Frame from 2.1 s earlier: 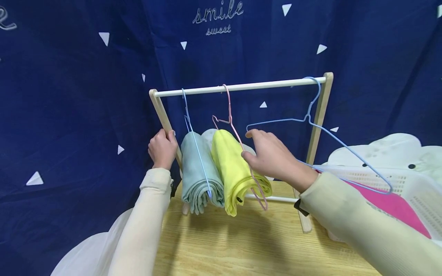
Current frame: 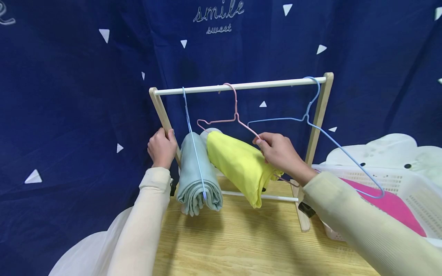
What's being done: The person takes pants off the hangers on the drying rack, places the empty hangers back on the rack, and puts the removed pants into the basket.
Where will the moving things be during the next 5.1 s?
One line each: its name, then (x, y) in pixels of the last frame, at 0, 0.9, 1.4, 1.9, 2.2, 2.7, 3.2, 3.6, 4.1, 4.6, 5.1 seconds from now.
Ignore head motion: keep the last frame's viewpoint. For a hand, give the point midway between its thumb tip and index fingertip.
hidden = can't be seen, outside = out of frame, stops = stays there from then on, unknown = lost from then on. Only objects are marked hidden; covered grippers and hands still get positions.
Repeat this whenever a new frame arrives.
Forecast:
pink wire hanger: (238, 121) (238, 121) (239, 120) (240, 120) (240, 119) (242, 117) (251, 113) (264, 113) (267, 122) (279, 128) (290, 131)
folded yellow pants: (242, 166) (242, 166) (243, 166) (244, 166) (246, 167) (247, 167) (251, 166) (258, 168) (266, 181) (274, 184) (281, 189)
right hand: (257, 142) (260, 141) (259, 140) (262, 137) (264, 135) (268, 131) (277, 129) (289, 131) (295, 139) (308, 148) (317, 154)

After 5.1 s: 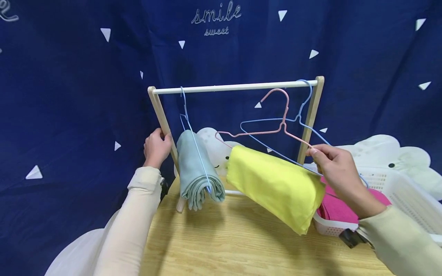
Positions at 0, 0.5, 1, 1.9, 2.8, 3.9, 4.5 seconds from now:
pink wire hanger: (284, 131) (293, 140) (301, 146) (312, 151) (301, 161) stops
folded yellow pants: (276, 186) (288, 197) (296, 203) (307, 208) (307, 215) stops
left hand: (170, 134) (167, 133) (168, 127) (190, 137) (192, 142) (191, 146) (190, 149)
right hand: (308, 152) (321, 161) (331, 167) (338, 172) (323, 166) (302, 162) (299, 159)

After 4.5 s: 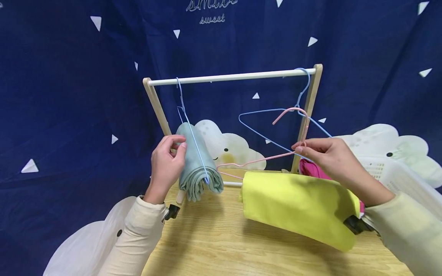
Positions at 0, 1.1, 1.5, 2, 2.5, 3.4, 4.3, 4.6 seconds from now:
pink wire hanger: (298, 152) (294, 143) (294, 147) (291, 148) (291, 148) (290, 150) (289, 153) (287, 156)
folded yellow pants: (301, 205) (299, 212) (299, 213) (298, 214) (297, 214) (299, 215) (300, 217) (298, 221)
left hand: (187, 142) (219, 174) (242, 197) (247, 192) (254, 189) (258, 190) (261, 192) (260, 194)
right hand: (297, 150) (293, 139) (293, 145) (291, 148) (291, 148) (289, 148) (290, 152) (287, 155)

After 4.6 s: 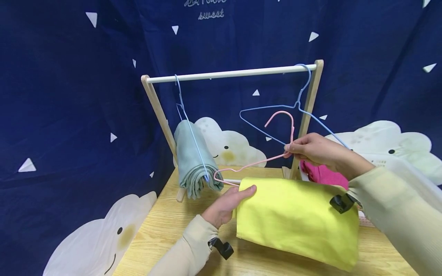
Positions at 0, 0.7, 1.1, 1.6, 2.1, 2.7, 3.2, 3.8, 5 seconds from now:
folded yellow pants: (298, 219) (300, 219) (298, 218) (293, 217) stops

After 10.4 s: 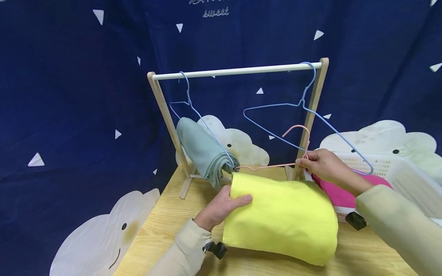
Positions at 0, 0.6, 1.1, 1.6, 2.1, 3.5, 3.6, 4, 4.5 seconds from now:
pink wire hanger: (300, 163) (304, 164) (310, 163) (329, 164) (349, 166) hidden hidden (404, 159) (405, 155)
folded yellow pants: (281, 217) (282, 216) (281, 214) (281, 212) (278, 208) (275, 203) (278, 202) (284, 203) (301, 203)
left hand: (257, 195) (257, 194) (255, 193) (255, 191) (250, 186) (244, 182) (245, 181) (252, 181) (264, 179)
right hand: (300, 165) (304, 165) (309, 165) (327, 165) (345, 168) unknown

